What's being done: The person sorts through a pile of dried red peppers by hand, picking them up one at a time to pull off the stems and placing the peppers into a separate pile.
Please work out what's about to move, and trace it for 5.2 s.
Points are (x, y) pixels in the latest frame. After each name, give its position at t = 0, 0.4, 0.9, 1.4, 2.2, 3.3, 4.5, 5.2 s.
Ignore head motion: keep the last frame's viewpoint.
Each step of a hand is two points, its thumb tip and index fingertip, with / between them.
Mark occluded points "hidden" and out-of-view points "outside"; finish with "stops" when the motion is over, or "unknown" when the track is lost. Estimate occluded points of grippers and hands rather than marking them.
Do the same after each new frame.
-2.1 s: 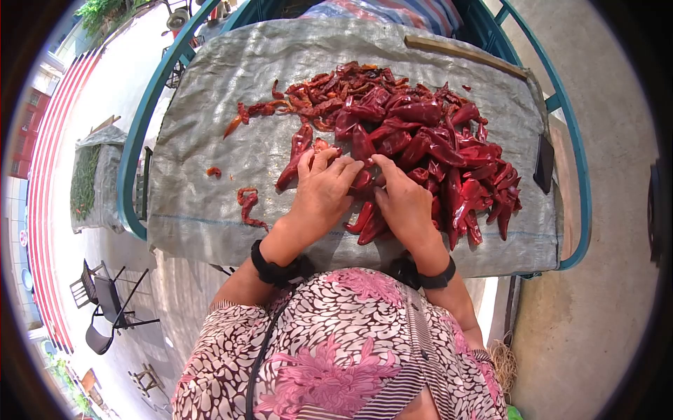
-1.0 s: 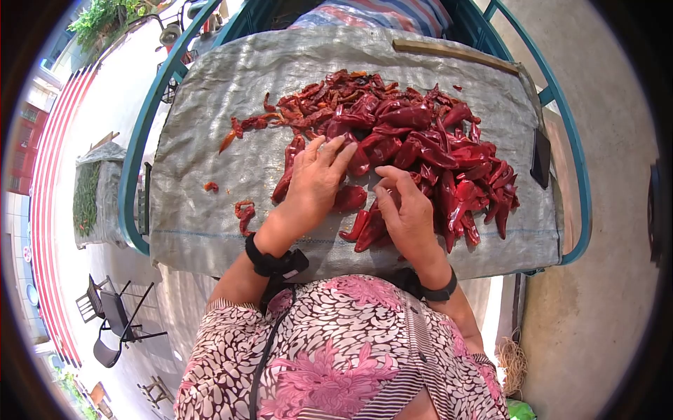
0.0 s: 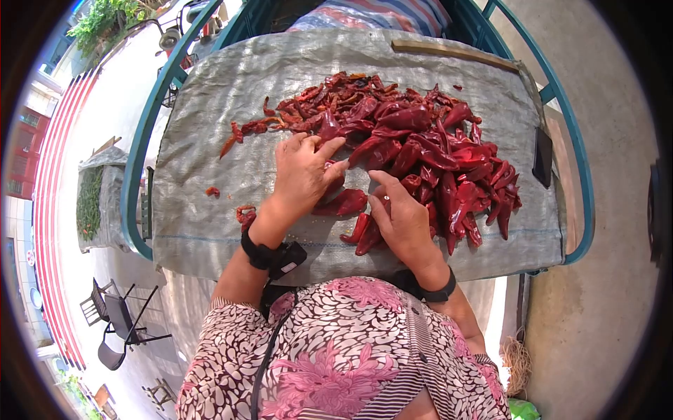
dark red dried pepper: (329, 128) (322, 161) (360, 194) (320, 238) (320, 238) (320, 238) (320, 238) hidden
left hand: (337, 164)/(333, 140) (325, 154)/(327, 136) (340, 189)/(344, 178) (361, 168)/(368, 155) (350, 176)/(364, 164) (341, 192)/(348, 176) (345, 157)/(341, 146) (362, 200)/(363, 197)
right hand: (372, 199)/(375, 172) (373, 199)/(376, 172) (369, 201)/(370, 190) (380, 196)/(379, 176) (412, 183)/(422, 162) (413, 164)/(414, 145) (390, 194)/(391, 175) (389, 190)/(394, 171)

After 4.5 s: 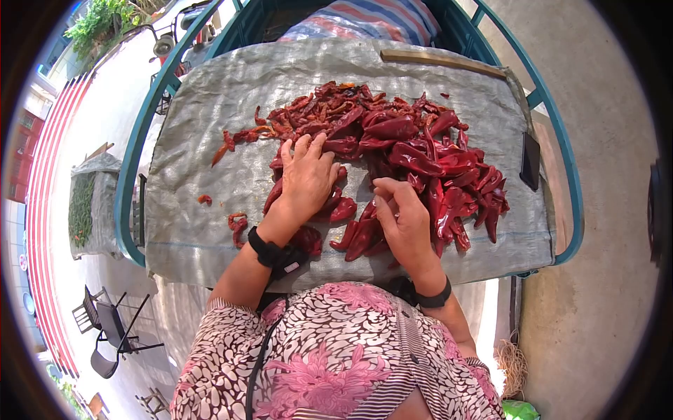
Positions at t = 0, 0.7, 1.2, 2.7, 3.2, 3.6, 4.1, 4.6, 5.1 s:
glossy dried red pepper: hidden hidden hidden hidden hidden hidden (392, 192) (403, 184) hidden
left hand: (334, 165)/(330, 155) (350, 207)/(351, 204) (366, 182)/(369, 169) (370, 182)/(376, 170) (348, 193)/(344, 174) (372, 171)/(368, 158) (369, 187)/(374, 173) (382, 191)/(391, 175) (357, 155)/(350, 136)
right hand: (378, 201)/(378, 182) (377, 197)/(381, 178) (373, 204)/(377, 181) (424, 200)/(422, 186) (415, 213)/(410, 198) (435, 208)/(430, 192) (411, 195)/(408, 170) (414, 194)/(411, 169) (417, 191)/(411, 174)

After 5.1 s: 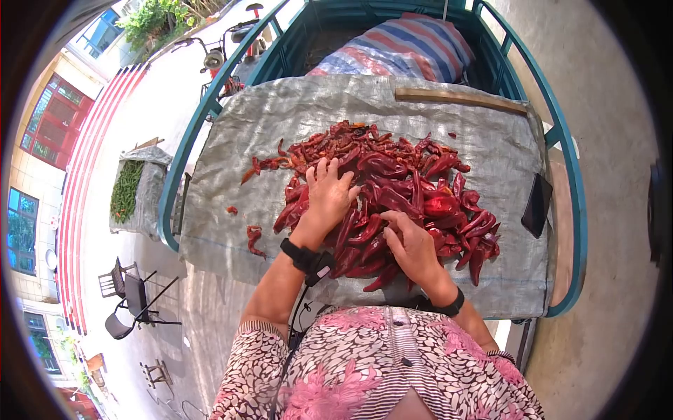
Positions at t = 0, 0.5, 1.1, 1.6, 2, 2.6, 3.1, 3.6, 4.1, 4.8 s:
wrinkled dried red pepper: hidden hidden hidden (381, 171) (387, 203) hidden hidden hidden hidden hidden
long dried red pepper: hidden hidden hidden hidden hidden (374, 179) (375, 211) hidden hidden hidden
left hand: (354, 191)/(349, 174) (358, 232)/(371, 217) (376, 175)/(387, 156) (369, 172)/(372, 167) (368, 213)/(374, 206) (365, 182)/(365, 173) (354, 224)/(362, 216) (357, 173)/(371, 159) (361, 189)/(364, 182) (391, 209)/(405, 186)
right hand: (387, 230)/(384, 215) (391, 214)/(394, 196) (382, 232)/(378, 221) (396, 227)/(394, 217) (394, 220)/(405, 198) (386, 240)/(384, 224) (385, 224)/(395, 199) (382, 236)/(379, 221) (392, 223)/(406, 196) (395, 237)/(393, 229)

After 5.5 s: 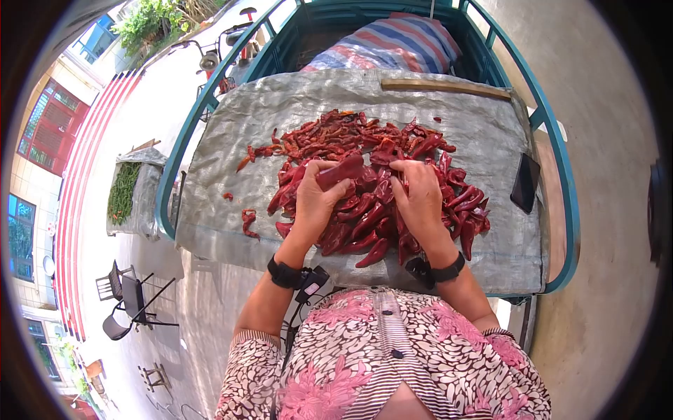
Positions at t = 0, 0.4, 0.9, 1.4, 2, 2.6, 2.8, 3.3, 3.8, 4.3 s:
flat dried red pepper: (341, 171) (340, 188) hidden hidden hidden hidden hidden hidden hidden hidden
glossy dried red pepper: (385, 157) (382, 161) (359, 200) (334, 173) hidden hidden hidden hidden hidden hidden
broad dried red pepper: hidden hidden hidden (383, 171) (352, 187) (339, 184) hidden hidden hidden hidden
dark red dried pepper: hidden hidden hidden hidden hidden (360, 174) (351, 179) (317, 169) (304, 162) (304, 162)
tapered dried red pepper: hidden hidden hidden hidden hidden hidden hidden (377, 169) (354, 185) (267, 153)
left hand: (349, 185)/(338, 166) (344, 195)/(335, 170) (342, 181)/(341, 184) (339, 180)/(333, 156) (346, 174)/(342, 172) (336, 178)/(338, 165) (346, 187)/(348, 170) (320, 182)/(315, 161) (358, 202)/(353, 169) (310, 189)/(294, 158)
right hand: (393, 180)/(395, 166) (394, 166)/(392, 157) (377, 211)/(373, 201) (378, 177)/(388, 160) (371, 181)/(372, 152) (369, 189)/(370, 183) (370, 182)/(372, 179) (382, 172)/(381, 162) (368, 183)/(367, 170) (391, 159)/(389, 137)

